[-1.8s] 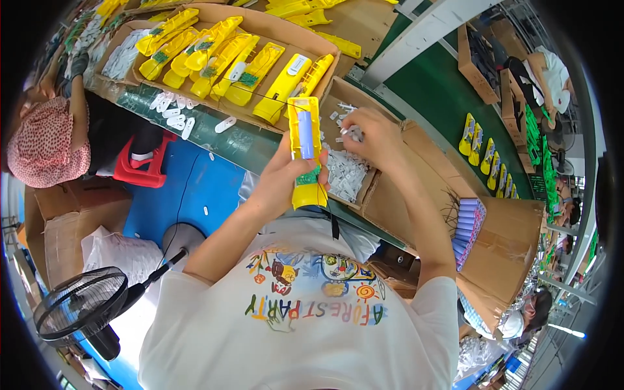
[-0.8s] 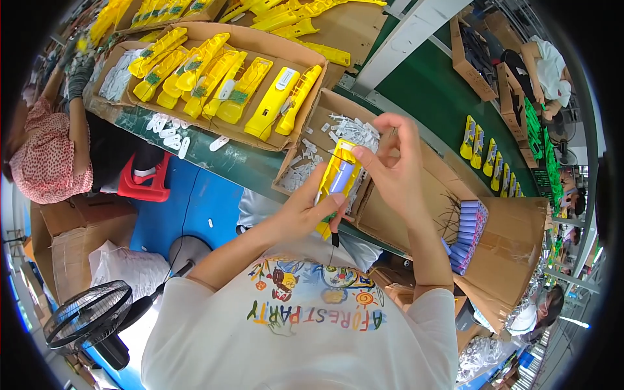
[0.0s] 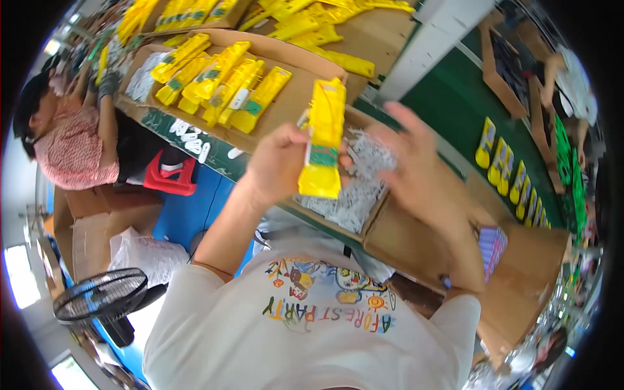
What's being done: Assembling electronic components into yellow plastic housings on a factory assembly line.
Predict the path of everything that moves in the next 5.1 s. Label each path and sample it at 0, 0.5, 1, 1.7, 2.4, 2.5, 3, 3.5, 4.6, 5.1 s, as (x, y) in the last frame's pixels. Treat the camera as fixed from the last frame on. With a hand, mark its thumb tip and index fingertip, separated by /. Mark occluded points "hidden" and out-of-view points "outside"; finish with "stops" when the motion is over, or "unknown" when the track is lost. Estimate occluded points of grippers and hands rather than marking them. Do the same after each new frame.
yellow plastic housing: (324, 138) (344, 174) (369, 191) (383, 231) (300, 191) (286, 182) (319, 198) (333, 201) (377, 205) (446, 175)
purple battery with wires: hidden hidden hidden (403, 211) (307, 172) (288, 166) (328, 181) (342, 187) (386, 199) (452, 169)
small white plastic clip: hidden hidden hidden hidden hidden hidden (356, 151) (363, 167) (399, 169) hidden
left hand: (305, 132)/(342, 128) (336, 171)/(353, 153) (369, 204)/(374, 178) (385, 244)/(398, 221) (302, 203)/(311, 176) (290, 196)/(299, 170) (311, 209)/(330, 176) (335, 209)/(340, 192) (382, 216)/(385, 201) (344, 154)/(349, 148)
right hand: (394, 159)/(381, 130) (350, 207)/(349, 205) (369, 216)/(376, 216) (395, 254)/(392, 243) (322, 208)/(307, 187) (351, 154)/(349, 147) (361, 160)/(361, 152) (364, 179)/(375, 169) (406, 175)/(408, 187) (478, 142)/(474, 131)

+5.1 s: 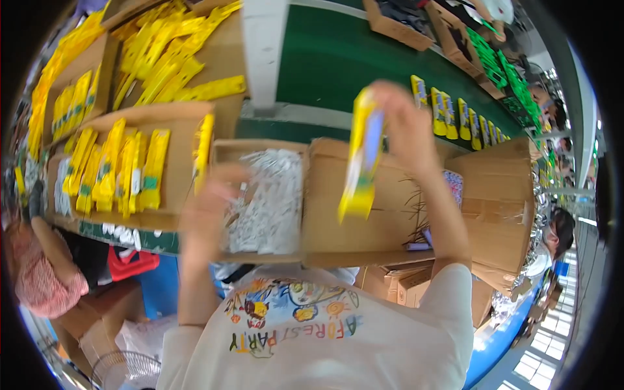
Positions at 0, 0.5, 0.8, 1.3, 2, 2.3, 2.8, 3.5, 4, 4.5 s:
yellow plastic housing: (363, 153) (415, 111) stops
yellow plastic housing: (203, 151) (170, 194) (286, 208) (300, 210) (329, 244) (265, 227) (229, 233) (240, 231) (257, 235) (290, 230)
purple battery with wires: (371, 139) (400, 114) (416, 100) (416, 100) (416, 100) (416, 100) hidden hidden hidden hidden
purple battery with wires: hidden hidden hidden hidden (338, 241) (259, 212) (219, 219) (233, 219) (254, 226) (287, 224)
small white plastic clip: hidden hidden hidden hidden hidden hidden hidden (257, 173) (255, 189) (282, 188)
left hand: (237, 196)/(243, 184) (166, 172)/(179, 168) (295, 220)/(292, 183) (305, 230)/(304, 201) (329, 263)/(336, 231) (279, 243)/(276, 215) (235, 245)/(225, 208) (234, 240)/(237, 207) (258, 245)/(259, 218) (291, 246)/(291, 217)
right hand: (384, 103)/(375, 93) (371, 92)/(366, 72) (327, 238)/(312, 233) (325, 238)/(330, 236) (359, 258)/(346, 251) (294, 235)/(274, 222) (270, 177)/(262, 172) (270, 178)/(262, 168) (262, 196)/(261, 175) (288, 191)/(286, 174)

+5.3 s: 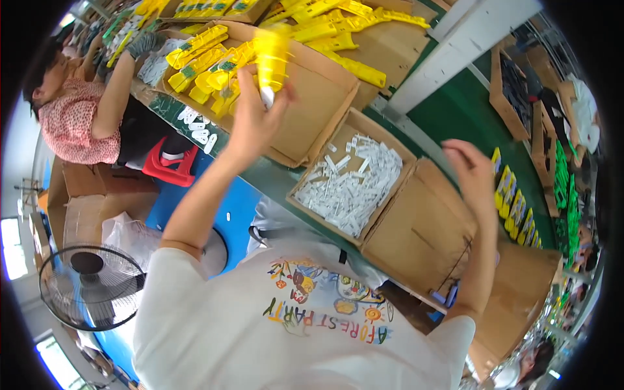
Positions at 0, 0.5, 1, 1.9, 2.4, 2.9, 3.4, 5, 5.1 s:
yellow plastic housing: (271, 62) (346, 186) (348, 198) (376, 226) (381, 215) (305, 179) (340, 201) (488, 163) (488, 163)
yellow plastic housing: (252, 92) (252, 92) (252, 92) (252, 92) (252, 92) (252, 92) (252, 92) (338, 163) (342, 173)
purple battery with wires: hidden hidden hidden (425, 214) (388, 213) (306, 161) (348, 188) (491, 158) (491, 158)
left hand: (285, 97)/(282, 87) (345, 197)/(360, 172) (355, 215)/(365, 192) (374, 249)/(390, 216) (374, 248)/(387, 199) (306, 203)/(310, 160) (334, 204)/(344, 186) (343, 165)/(349, 142) (339, 177)/(353, 152)
right hand: (452, 152)/(450, 142) (374, 208)/(370, 199) (440, 254)/(450, 250) (428, 242)/(439, 234) (385, 209)/(403, 186) (350, 162)/(346, 155) (356, 162)/(357, 151) (370, 217)/(362, 207) (366, 218)/(358, 211)

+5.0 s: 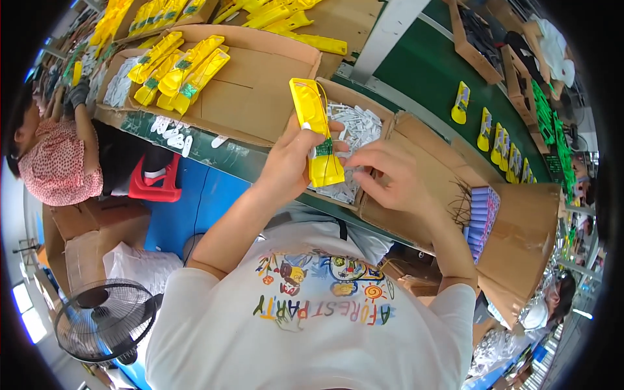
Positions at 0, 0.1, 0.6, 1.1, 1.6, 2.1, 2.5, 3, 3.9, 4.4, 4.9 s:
yellow plastic housing: (316, 133) (323, 142) (347, 158) (357, 171) (370, 208) (282, 153) (294, 172) (314, 176) (465, 97) (473, 116) (473, 116)
yellow plastic housing: (200, 80) (200, 80) (200, 80) (200, 80) (200, 80) (200, 80) (200, 80) (200, 80) (200, 80) (355, 106) (375, 187)
purple battery with wires: hidden hidden hidden hidden (392, 200) (279, 134) (296, 155) (318, 162) (472, 89) (475, 109) (475, 109)
small white plastic clip: hidden hidden hidden hidden hidden hidden (331, 142) (324, 129) hidden hidden hidden
left hand: (322, 133)/(323, 111) (320, 146)/(329, 120) (344, 187)/(354, 146) (356, 190)/(364, 169) (371, 222)/(386, 196) (294, 166)/(294, 132) (299, 185)/(303, 147) (320, 176)/(325, 159) (194, 90)/(184, 63) (317, 136)/(323, 110) (376, 217)/(386, 189)
right hand: (360, 180)/(349, 171) (356, 182)/(346, 175) (361, 169)/(359, 158) (442, 232)/(447, 227) (396, 217)/(396, 203) (330, 145)/(317, 125) (336, 151)/(334, 138) (332, 136)/(342, 130) (479, 75)/(479, 74) (438, 106)/(430, 84) (424, 133)/(396, 127)

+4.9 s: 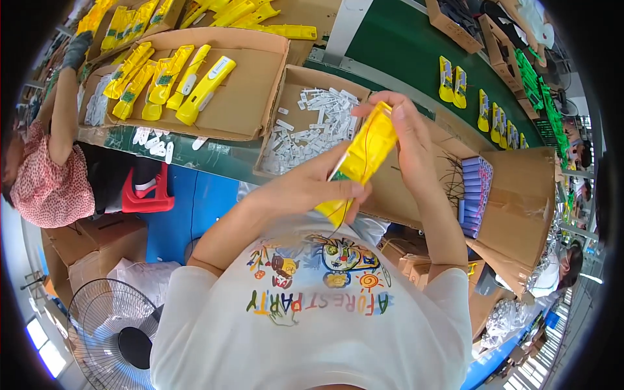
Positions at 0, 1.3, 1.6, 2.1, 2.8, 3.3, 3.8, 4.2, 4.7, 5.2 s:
yellow plastic housing: (359, 163) (354, 142) (357, 146) (356, 155) (364, 175) (359, 166) (246, 139) (288, 156) (305, 157) (307, 153)
purple battery with wires: hidden hidden hidden hidden (422, 182) (365, 160) (234, 125) (286, 140) (305, 142) (305, 138)
left hand: (364, 194)/(373, 165) (351, 161)/(351, 132) (355, 158)/(358, 137) (354, 170)/(359, 149) (362, 189)/(370, 165) (358, 188)/(362, 153) (258, 147)/(249, 127) (294, 156)/(296, 138) (312, 159)/(314, 146) (311, 154)/(317, 140)
right hand: (403, 102)/(374, 100) (358, 148)/(362, 144) (359, 159)/(362, 156) (354, 183)/(359, 182) (431, 175)/(431, 164) (365, 161)/(372, 154) (294, 131)/(294, 123) (311, 117)/(312, 105) (324, 112)/(330, 102) (340, 101)/(338, 93)

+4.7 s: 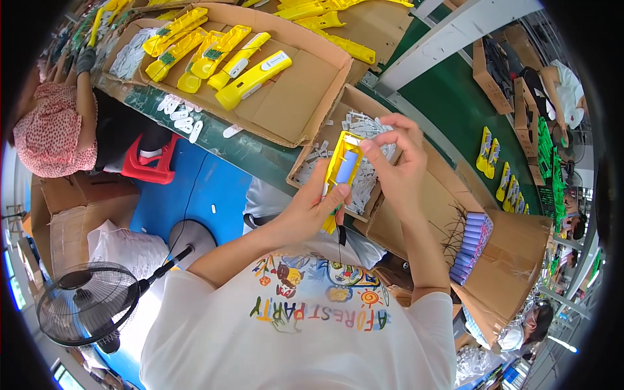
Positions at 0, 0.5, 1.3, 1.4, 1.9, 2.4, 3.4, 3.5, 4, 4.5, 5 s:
yellow plastic housing: (340, 181) (341, 182) (328, 176) (335, 182) (352, 190) (471, 139) (485, 149) stops
yellow plastic housing: (239, 60) (239, 60) (239, 60) (239, 60) (239, 60) (237, 63) (383, 179) (387, 181) (408, 222) (401, 219) (393, 217)
purple battery with wires: (346, 168) (344, 168) (332, 159) (340, 166) (359, 182) (477, 133) (489, 144) stops
left hand: (348, 185)/(348, 172) (351, 182)/(355, 168) (334, 173)/(337, 161) (340, 181)/(342, 167) (361, 199)/(363, 183) (235, 95)/(237, 67) (376, 199)/(385, 160) (381, 200)/(388, 167) (398, 238)/(410, 213) (393, 228)/(398, 212) (380, 235)/(398, 213)
right hand: (369, 143)/(377, 136) (381, 135)/(382, 126) (367, 146)/(372, 146) (369, 147)/(376, 147) (384, 141)/(396, 128) (486, 121)/(485, 118) (387, 201)/(394, 203) (384, 208)/(390, 213) (418, 248)/(422, 236) (384, 242)/(391, 243) (454, 278)/(455, 279)

